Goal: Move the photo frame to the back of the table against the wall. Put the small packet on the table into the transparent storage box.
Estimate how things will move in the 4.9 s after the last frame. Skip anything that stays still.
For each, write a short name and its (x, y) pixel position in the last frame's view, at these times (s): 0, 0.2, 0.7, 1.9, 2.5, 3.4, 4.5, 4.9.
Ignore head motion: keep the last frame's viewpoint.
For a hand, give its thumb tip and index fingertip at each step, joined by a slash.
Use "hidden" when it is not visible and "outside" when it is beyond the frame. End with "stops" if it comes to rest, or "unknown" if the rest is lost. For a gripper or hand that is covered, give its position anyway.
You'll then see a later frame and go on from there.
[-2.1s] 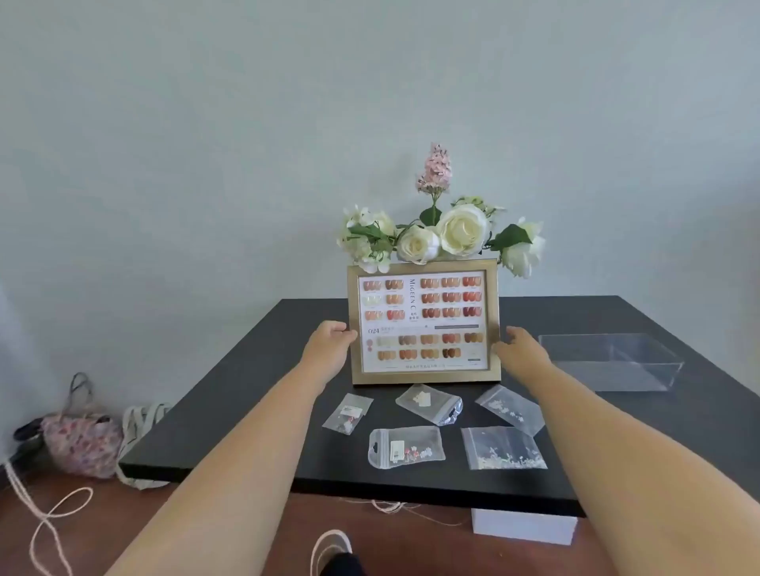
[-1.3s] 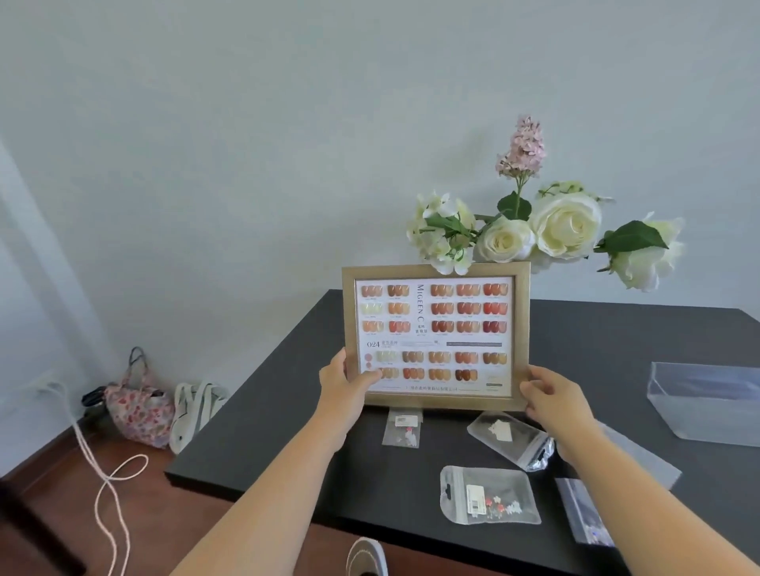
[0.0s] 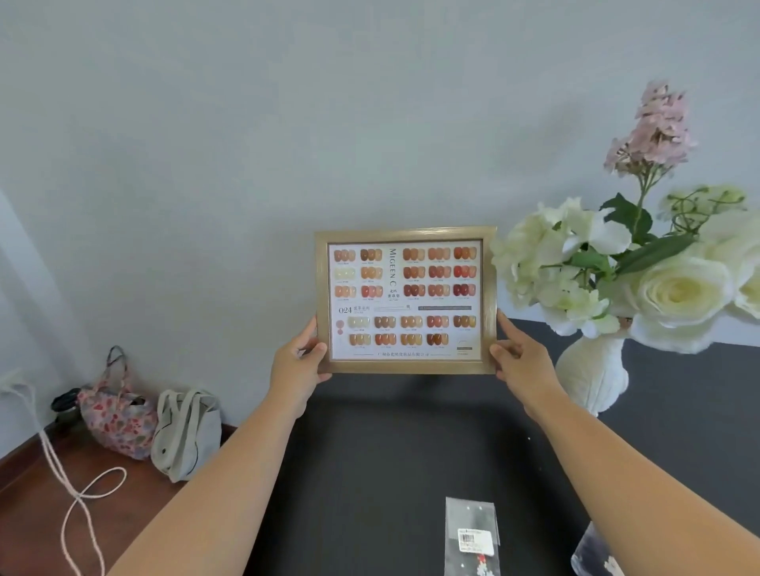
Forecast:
gold photo frame with nail color chart: (406, 300) (416, 290) (425, 267) (420, 288) stops
small clear packet with barcode label: (473, 542) (473, 542) (473, 542) (473, 542) (457, 543) (592, 479) outside outside
rounded clear pouch of white charms: (595, 557) (595, 557) (595, 557) (595, 557) (595, 557) (754, 530) outside outside
left hand: (327, 343)/(316, 314) (339, 323)/(332, 295) (357, 290)/(352, 270) (408, 368)/(413, 361) outside/(478, 483) (602, 499)/(598, 431) outside outside
right hand: (495, 347)/(499, 312) (496, 335)/(498, 320) (488, 309)/(493, 304) (503, 366)/(488, 357) (559, 460)/(562, 467) outside outside outside

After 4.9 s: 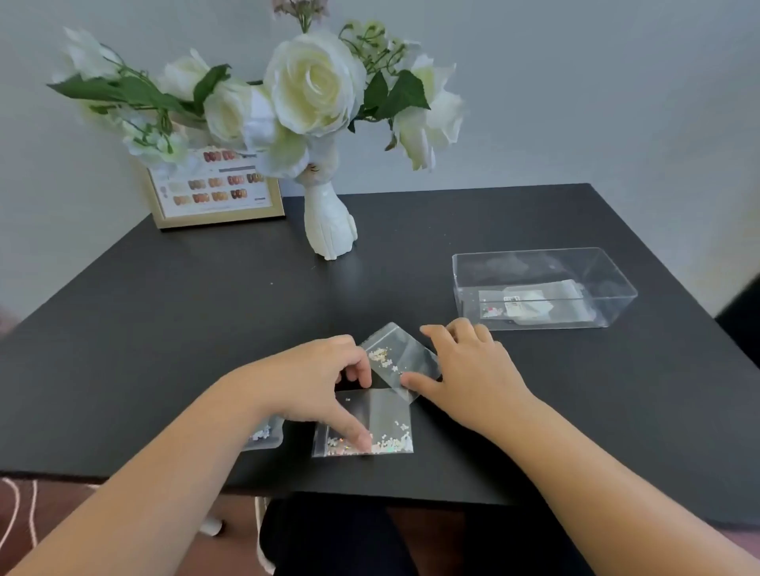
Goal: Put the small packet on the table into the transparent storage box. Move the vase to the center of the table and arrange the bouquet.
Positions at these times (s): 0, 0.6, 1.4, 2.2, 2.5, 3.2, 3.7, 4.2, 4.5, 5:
clear zip bag of pale flower charms: (398, 360) (452, 329) (576, 266) (578, 269) (552, 266) (546, 298) hidden hidden hidden hidden
clear zip bag of iridescent sequins: (366, 424) (398, 331) (509, 276) (502, 308) (502, 308) (502, 308) hidden hidden hidden hidden
rounded clear pouch of colorful charms: (265, 433) (265, 433) (265, 433) (265, 433) (232, 416) (434, 289) (509, 301) stops
left hand: (370, 448)/(369, 389) (399, 319)/(403, 327) (518, 265)/(524, 253) (286, 439)/(310, 369) (268, 449)/(279, 388) (446, 264)/(480, 254) (529, 266)/(531, 233) (488, 263)/(482, 237) (413, 255)/(416, 236) (276, 247)/(287, 248)
right hand: (401, 367)/(422, 318) (475, 334)/(466, 288) (607, 262)/(611, 249) (593, 257)/(605, 240) (582, 258)/(575, 240) (596, 267)/(578, 251) (605, 280)/(591, 266) (596, 282)/(582, 264) (526, 283)/(501, 271) (349, 260)/(349, 241)

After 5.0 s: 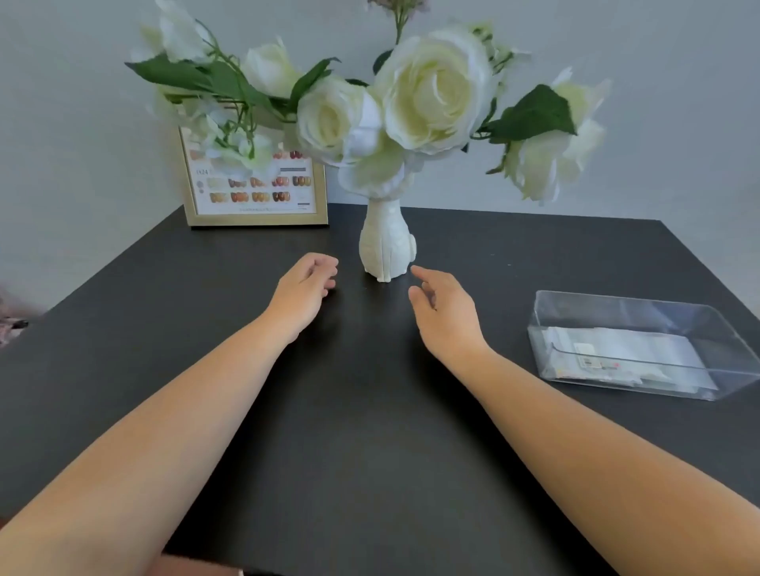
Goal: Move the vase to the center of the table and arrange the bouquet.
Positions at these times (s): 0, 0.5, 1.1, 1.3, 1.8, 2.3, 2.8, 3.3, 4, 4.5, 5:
white cat-shaped vase: (386, 239) (384, 236) (388, 231) (386, 232) (391, 219) (396, 209) (394, 199) stops
bouquet of white roses and pink flowers: (386, 109) (399, 109) (408, 106) (406, 108) (417, 105) (420, 98) (415, 92) (410, 87) (429, 88) (415, 92) (422, 87)
left hand: (331, 263)/(340, 265) (372, 247)/(367, 223) (378, 238)/(373, 218) (375, 242)/(376, 220) (380, 233)/(378, 209) (382, 223)/(378, 202) (370, 226)/(359, 200) (314, 71)/outside (403, 39)/outside (383, 59)/(401, 54) (369, 106)/(364, 48)
right hand: (416, 288)/(414, 265) (393, 264)/(409, 228) (399, 256)/(414, 221) (399, 257)/(413, 224) (402, 247)/(419, 211) (404, 241)/(420, 200) (419, 228)/(407, 217) (424, 128)/(426, 38) (442, 108)/(441, 88) (423, 74)/(424, 69) (485, 117)/(522, 80)

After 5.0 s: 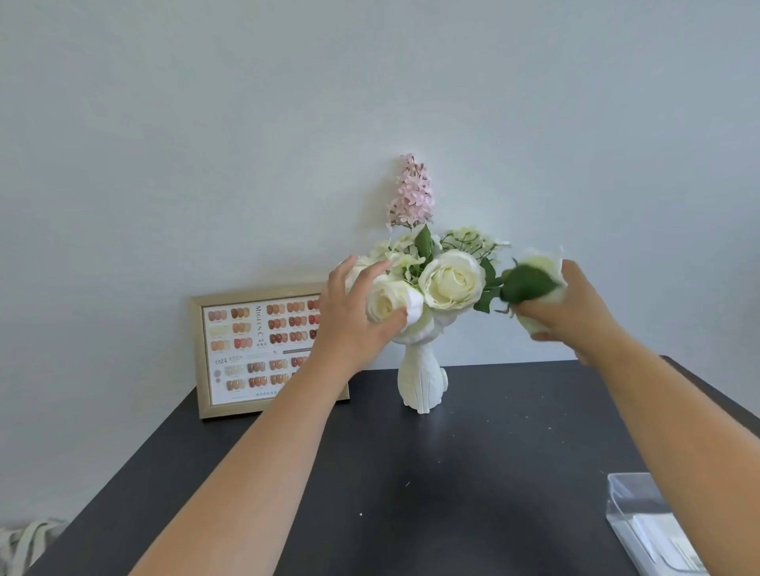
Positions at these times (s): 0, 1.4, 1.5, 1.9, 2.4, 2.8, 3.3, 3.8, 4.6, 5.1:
bouquet of white roses and pink flowers: (432, 273) (415, 271) (414, 272) (416, 276) stops
left hand: (406, 310)/(394, 265) (392, 287)/(365, 245) (388, 290)/(357, 250) (392, 293)/(374, 258) (390, 288)/(363, 251) (384, 280)/(372, 254) (387, 273)/(371, 242) (397, 279)/(392, 256) (401, 273)/(397, 262) (394, 269)/(379, 242)
right hand: (508, 307)/(529, 273) (443, 256)/(445, 245) (442, 258)/(446, 246) (432, 270)/(443, 264) (452, 249)/(453, 239) (439, 237)/(428, 238) (433, 206)/(433, 202) (391, 228)/(403, 207) (422, 230)/(420, 220) (408, 219)/(416, 200)

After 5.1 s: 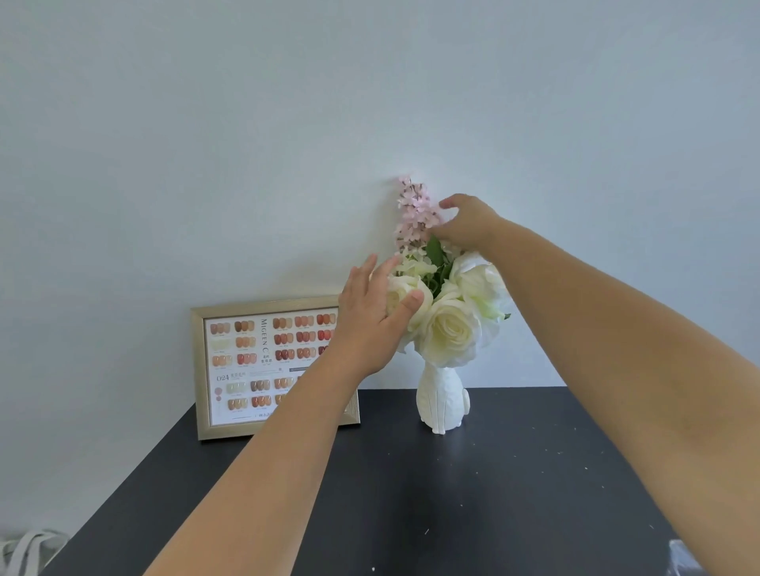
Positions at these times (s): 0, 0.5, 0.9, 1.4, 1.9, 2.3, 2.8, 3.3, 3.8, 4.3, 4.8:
left hand: (415, 289)/(398, 256) (392, 285)/(378, 269) (392, 285)/(373, 258) (418, 339)/(412, 296) (425, 313)/(412, 275) (436, 316)/(425, 279) (403, 280)/(381, 265) (388, 275)/(383, 266) (414, 284)/(401, 264) (412, 286)/(417, 264) (409, 300)/(409, 280)
right hand: (429, 230)/(438, 209) (472, 259)/(468, 265) (487, 244)/(484, 236) (458, 346)/(452, 317) (455, 306)/(459, 286) (464, 332)/(466, 310) (497, 275)/(495, 266) (548, 233)/(530, 244) (488, 262)/(478, 254) (449, 257)/(441, 233) (451, 257)/(452, 256)

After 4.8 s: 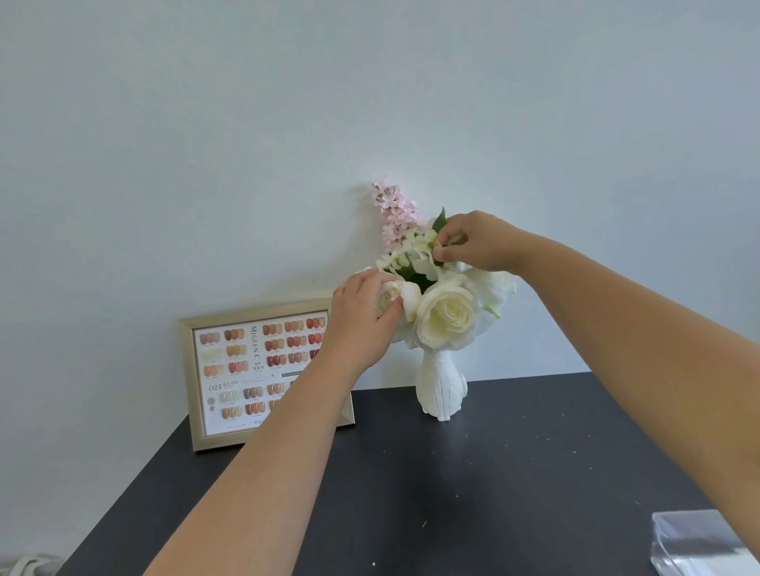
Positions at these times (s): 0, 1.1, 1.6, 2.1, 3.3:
left hand: (396, 299)/(395, 280) (388, 293)/(367, 272) (423, 303)/(413, 268) (421, 297)/(402, 259) (397, 374)/(398, 379)
right hand: (434, 255)/(435, 254) (446, 205)/(452, 232) (415, 242)/(429, 250) (425, 250)/(428, 259) (484, 357)/(476, 365)

